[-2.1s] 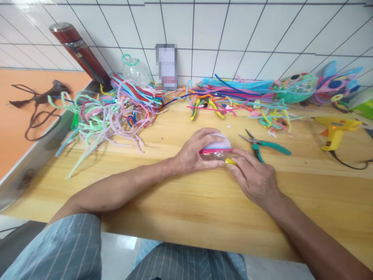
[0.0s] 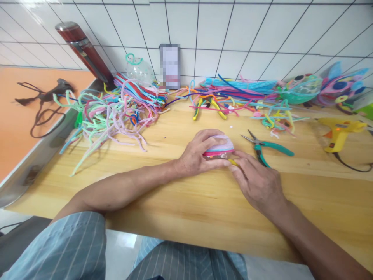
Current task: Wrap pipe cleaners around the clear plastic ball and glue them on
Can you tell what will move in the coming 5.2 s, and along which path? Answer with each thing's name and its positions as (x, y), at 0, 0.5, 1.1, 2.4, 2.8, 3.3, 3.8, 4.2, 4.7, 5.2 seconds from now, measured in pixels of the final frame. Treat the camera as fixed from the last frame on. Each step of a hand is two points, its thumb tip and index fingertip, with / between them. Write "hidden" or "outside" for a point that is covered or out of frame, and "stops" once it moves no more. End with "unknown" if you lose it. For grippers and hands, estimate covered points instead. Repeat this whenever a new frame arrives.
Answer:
yellow utility knife: (234, 163) (234, 162) (234, 162) (234, 160) (234, 160) (236, 161) (236, 162) (243, 162) (234, 168) (232, 179)
left hand: (228, 168)/(228, 143) (228, 167)/(227, 142) (227, 166)/(225, 143) (226, 163)/(225, 144) (226, 162)/(225, 145) (225, 169)/(224, 140) (226, 170)/(227, 140) (227, 171)/(226, 139) (224, 160)/(218, 132) (228, 161)/(224, 139)
right hand: (231, 164)/(228, 161) (232, 163)/(229, 161) (233, 163)/(230, 161) (234, 161)/(229, 159) (233, 162)/(228, 160) (236, 163)/(231, 162) (233, 163)/(231, 161) (240, 163)/(236, 162) (235, 159)/(236, 151) (223, 153)/(230, 154)

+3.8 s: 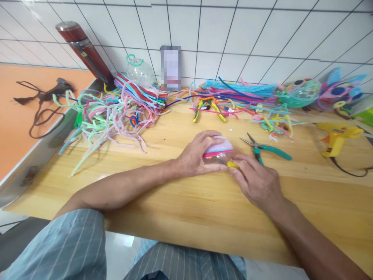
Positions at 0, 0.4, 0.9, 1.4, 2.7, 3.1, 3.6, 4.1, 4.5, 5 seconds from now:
clear plastic ball wrapped with pipe cleaners: (219, 151) (218, 151) (213, 149) (217, 149) (216, 149) (216, 149) (209, 140) (208, 138) (210, 144) (216, 145)
yellow utility knife: (234, 166) (242, 166) (232, 173) (229, 185) stops
left hand: (225, 173)/(226, 144) (225, 174)/(225, 143) (223, 164)/(218, 136) (226, 165)/(223, 143) (224, 167)/(223, 145) (223, 167)/(222, 144) (218, 149)/(209, 125) (207, 134)/(206, 122) (208, 136)/(210, 128) (222, 165)/(218, 128)
right hand: (232, 166)/(230, 164) (238, 167)/(235, 166) (234, 162)/(235, 155) (222, 158)/(229, 158) (227, 157)/(226, 159) (237, 157)/(238, 158) (228, 155)/(225, 154) (220, 163)/(216, 164) (219, 159)/(227, 145) (221, 158)/(231, 142)

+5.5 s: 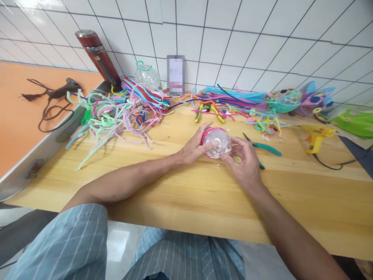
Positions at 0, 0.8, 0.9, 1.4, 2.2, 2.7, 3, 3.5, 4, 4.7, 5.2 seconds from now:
clear plastic ball wrapped with pipe cleaners: (217, 143) (216, 140) (216, 140) (214, 140) (203, 146) stops
yellow utility knife: (228, 166) (228, 166) (228, 166) (228, 166) (229, 161) (228, 153) (217, 155) (218, 157) (216, 158) stops
left hand: (219, 144)/(215, 125) (216, 139)/(215, 125) (218, 142)/(215, 124) (220, 150)/(212, 123) (211, 163)/(204, 132) (212, 161)/(205, 133) (211, 162)/(206, 132) (211, 164)/(207, 135) (211, 162)/(208, 138) (212, 169)/(208, 136) (213, 165)/(209, 139)
right hand: (220, 153)/(229, 139) (223, 151)/(230, 139) (223, 151)/(230, 139) (231, 145)/(237, 134) (234, 164)/(234, 165) (232, 157)/(227, 156) (218, 159)/(217, 159) (216, 162)/(217, 162) (215, 163)/(217, 164) stops

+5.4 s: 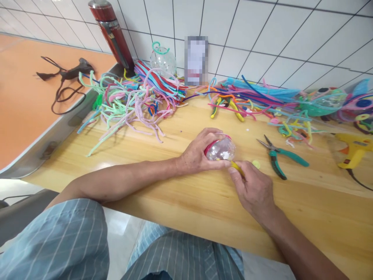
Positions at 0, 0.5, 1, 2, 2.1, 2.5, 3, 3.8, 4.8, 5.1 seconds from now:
left hand: (229, 169)/(228, 139) (230, 167)/(228, 139) (230, 167)/(227, 139) (226, 174)/(233, 137) (228, 173)/(233, 136) (228, 172)/(235, 138) (229, 168)/(234, 139) (227, 170)/(238, 141) stops
right hand: (230, 167)/(229, 169) (231, 166)/(233, 166) (230, 166)/(229, 169) (238, 166)/(237, 167) (237, 167)/(237, 168) (236, 166)/(237, 167) (232, 165)/(235, 165) (237, 167)/(237, 167) stops

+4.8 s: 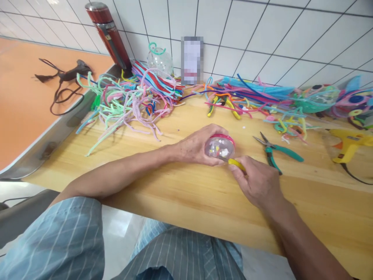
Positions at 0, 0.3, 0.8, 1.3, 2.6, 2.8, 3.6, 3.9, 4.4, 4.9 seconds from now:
yellow utility knife: (236, 163) (238, 163) (237, 164) (236, 163) (237, 162) (239, 164) (245, 155) (241, 162) (243, 161) (241, 164)
left hand: (222, 164)/(232, 136) (226, 172)/(233, 137) (227, 168)/(233, 138) (227, 165)/(231, 138) (230, 165)/(232, 139) (230, 168)/(232, 138) (237, 167)/(235, 140) (234, 168)/(235, 137) stops
right hand: (232, 165)/(233, 166) (234, 163)/(234, 165) (232, 164)/(234, 166) (230, 164)/(231, 164) (231, 162)/(231, 164) (233, 164)/(234, 166) (242, 157)/(239, 160) (237, 162)/(236, 167) stops

